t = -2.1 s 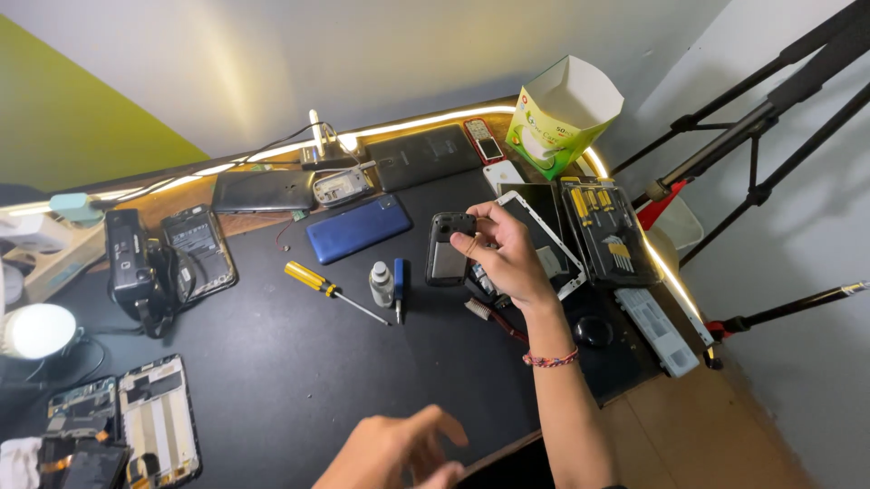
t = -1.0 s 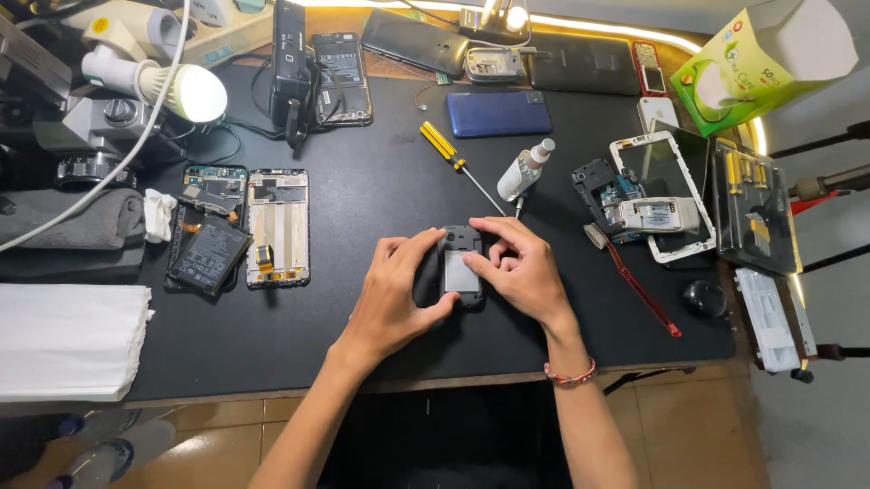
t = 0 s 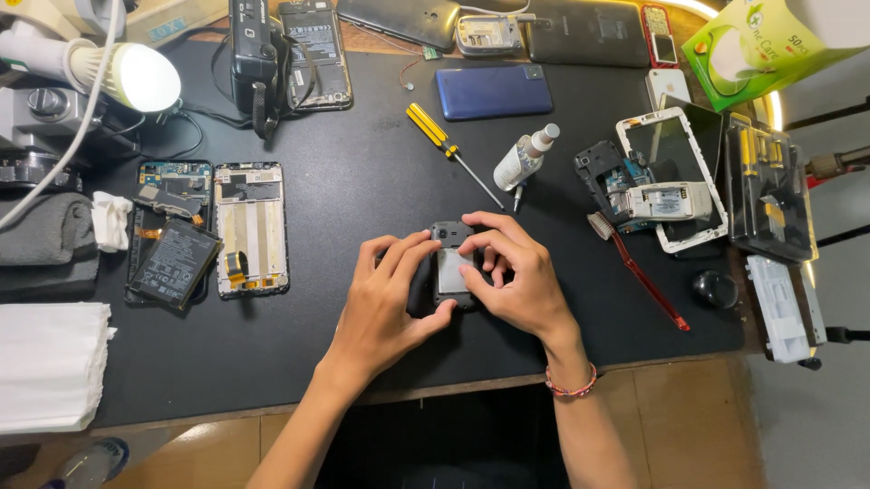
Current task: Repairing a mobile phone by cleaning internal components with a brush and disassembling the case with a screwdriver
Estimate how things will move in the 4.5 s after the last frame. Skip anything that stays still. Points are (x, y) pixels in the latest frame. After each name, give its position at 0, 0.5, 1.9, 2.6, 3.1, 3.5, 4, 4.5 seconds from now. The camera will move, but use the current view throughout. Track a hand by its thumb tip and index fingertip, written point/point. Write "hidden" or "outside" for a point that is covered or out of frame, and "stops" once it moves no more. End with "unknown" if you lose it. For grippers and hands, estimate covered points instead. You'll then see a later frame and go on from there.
left hand: (448, 297)/(438, 246) (449, 298)/(442, 248) (445, 297)/(441, 247) (418, 272)/(418, 261) (420, 270)/(416, 258) (425, 275)/(433, 261) (425, 274)/(424, 273) (422, 268)/(420, 262)
right hand: (465, 267)/(464, 251) (458, 271)/(459, 260) (453, 274)/(467, 252) (448, 272)/(455, 281) (446, 269)/(454, 282) (448, 270)/(453, 282) (447, 267)/(453, 282) (448, 264)/(455, 258)

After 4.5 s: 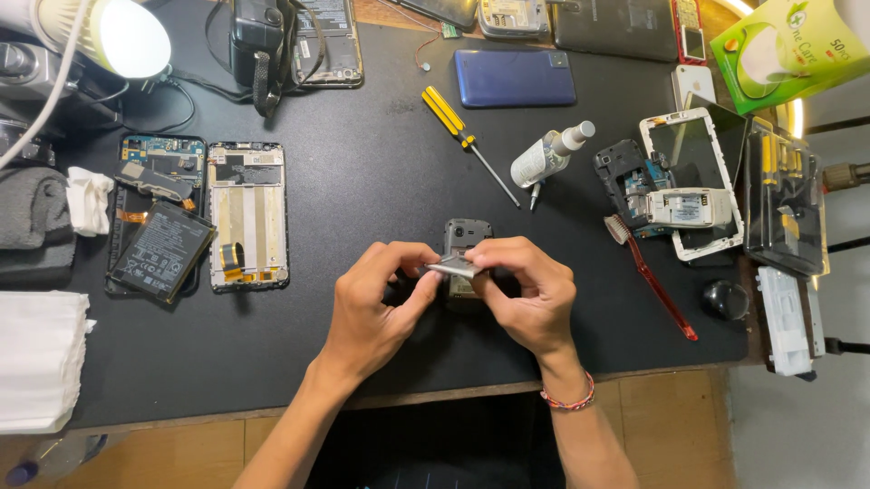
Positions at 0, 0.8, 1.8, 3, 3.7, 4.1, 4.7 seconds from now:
silver and black Samsung battery: (455, 266) (434, 244) (413, 230) stops
left hand: (437, 271)/(436, 264) (412, 257)/(413, 251) (410, 268)/(424, 267) (448, 303)/(459, 259) (447, 304)/(458, 261) (446, 303)/(458, 265) (448, 300)/(460, 270)
right hand: (465, 266)/(473, 262) (435, 266)/(446, 231) (489, 245)/(487, 228) (515, 238)/(499, 224) (513, 248)/(517, 217) (505, 254)/(515, 214) (502, 254)/(512, 216)

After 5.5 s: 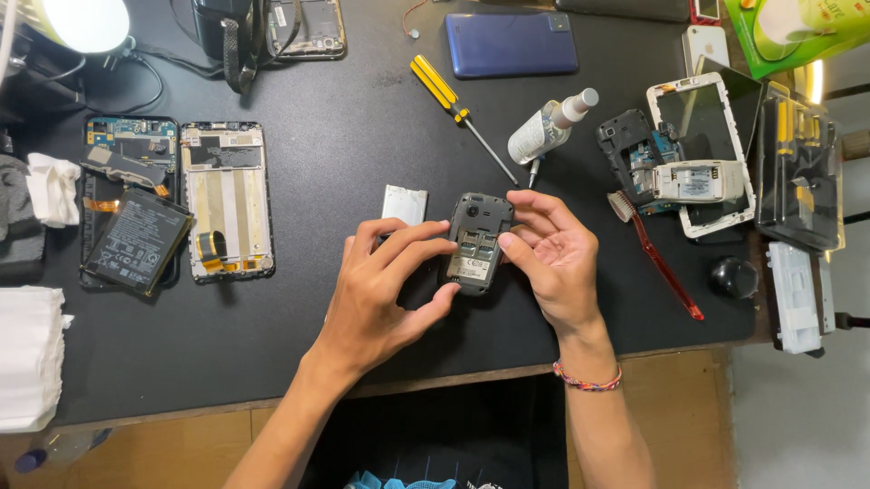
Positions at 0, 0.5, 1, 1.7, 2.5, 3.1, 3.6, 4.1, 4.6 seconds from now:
small dark gray phone without back cover: (477, 244) (468, 248) (479, 240) (498, 231) (479, 219) (474, 225) (475, 225) (481, 217) (480, 229)
left hand: (448, 279)/(452, 252) (448, 265)/(441, 237) (473, 234)/(473, 221) (509, 224)/(480, 163) (483, 203)/(481, 160) (445, 184)/(473, 160) (447, 189)/(474, 169) (458, 190)/(488, 160) (460, 176)/(494, 160)
right hand: (502, 234)/(511, 196) (492, 241)/(501, 197) (498, 226)/(507, 185) (507, 226)/(506, 204) (481, 265)/(487, 265) (470, 274)/(487, 261) (474, 257)/(489, 266) (465, 258)/(492, 258) (494, 254)/(529, 207)

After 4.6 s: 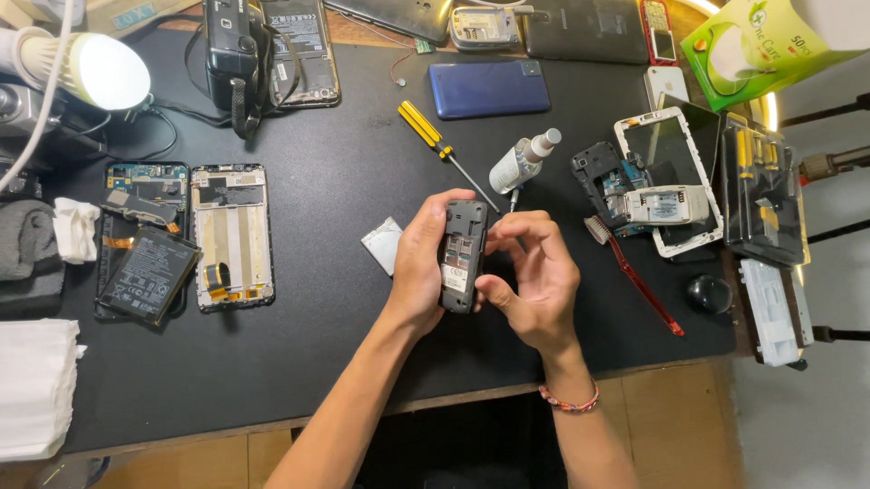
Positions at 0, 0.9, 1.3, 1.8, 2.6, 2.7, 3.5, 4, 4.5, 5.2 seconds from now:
small dark gray phone without back cover: (462, 255) (473, 268) (483, 245) (488, 253) (479, 254) (484, 252) (465, 245) (454, 235) (452, 241) (451, 230)
left hand: (441, 208)/(473, 193) (465, 230)/(469, 220) (485, 252)/(476, 229) (491, 263)/(482, 240) (477, 264)/(463, 248) (484, 252)/(461, 228) (480, 230)/(450, 187) (448, 222)/(433, 191) (473, 236)/(432, 189) (464, 224)/(421, 208)
right hand: (473, 277)/(504, 234) (443, 339)/(495, 207) (447, 306)/(497, 203) (463, 305)/(494, 220) (468, 318)/(480, 221) (472, 317)/(489, 215) (507, 267)/(491, 254) (487, 270)/(485, 247) (493, 265)/(488, 254) (505, 249)/(501, 237)

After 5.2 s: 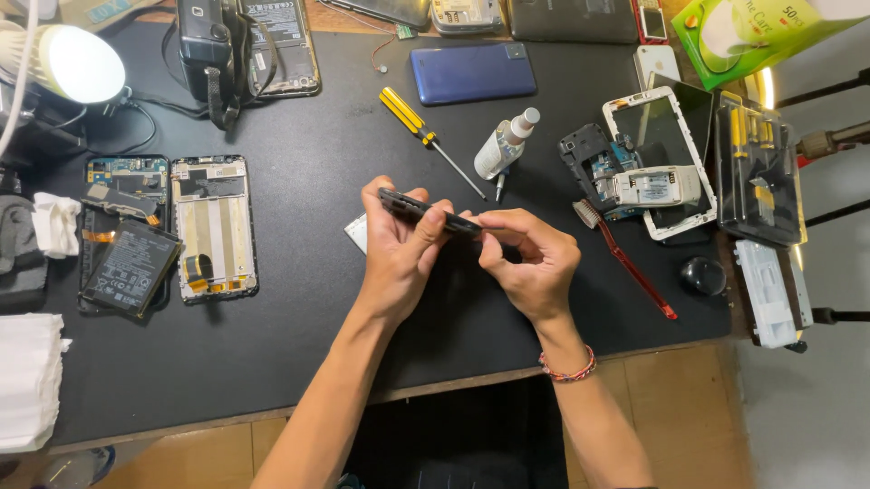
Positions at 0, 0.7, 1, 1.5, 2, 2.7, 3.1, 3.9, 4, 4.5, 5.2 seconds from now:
small dark gray phone without back cover: (428, 215) (473, 225) (479, 233) (477, 238) (437, 235) (412, 239) (413, 245) (415, 237) (420, 233) (412, 216) (390, 200)
left hand: (440, 208)/(398, 193) (497, 255)/(464, 260) (496, 263)/(466, 192) (489, 250)/(462, 193) (428, 211)/(432, 174) (405, 195)/(420, 186) (412, 198)/(422, 189) (403, 191)/(419, 183) (404, 185)/(425, 177) (386, 178)/(408, 164) (361, 160)/(405, 147)
right hand: (484, 233)/(479, 220) (483, 227)/(494, 193) (489, 241)/(507, 202) (490, 239)/(520, 217) (426, 273)/(441, 248) (431, 276)/(425, 276) (435, 277)/(427, 284) (420, 288)/(424, 271) (423, 282)/(427, 262) (463, 177)/(452, 165) (428, 165)/(437, 169)

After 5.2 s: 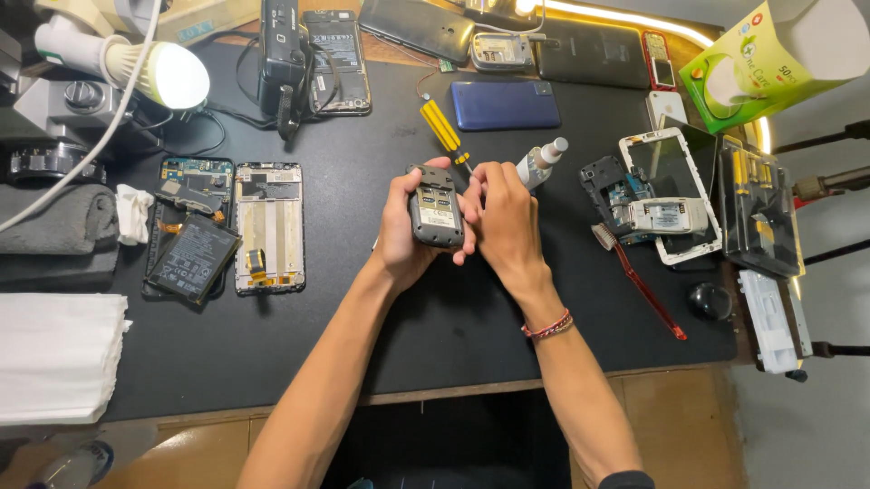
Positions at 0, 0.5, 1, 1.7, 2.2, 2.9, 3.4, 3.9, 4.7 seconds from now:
small dark gray phone without back cover: (435, 208) (424, 167) (422, 173) (427, 177) (428, 181) (433, 186) (424, 182) (424, 188) (426, 172)
yellow-handled screwdriver: (462, 158) (563, 164) (547, 237) (556, 209) (546, 222) (521, 279) (550, 228) (548, 213) (566, 206)
left hand: (415, 170)/(450, 163) (398, 131)/(438, 130) (401, 141)/(443, 140) (396, 131)/(436, 145) (398, 136)/(437, 149) (413, 147)/(447, 158) (396, 136)/(430, 145) (392, 144)/(423, 150) (394, 129)/(434, 117)
right hand: (472, 179)/(479, 184) (538, 172)/(521, 172) (487, 201)/(495, 199) (502, 196)/(480, 203) (487, 191)/(470, 204) (482, 223)/(456, 219) (485, 197)/(467, 211) (485, 193)/(470, 210) (512, 187)/(491, 189)

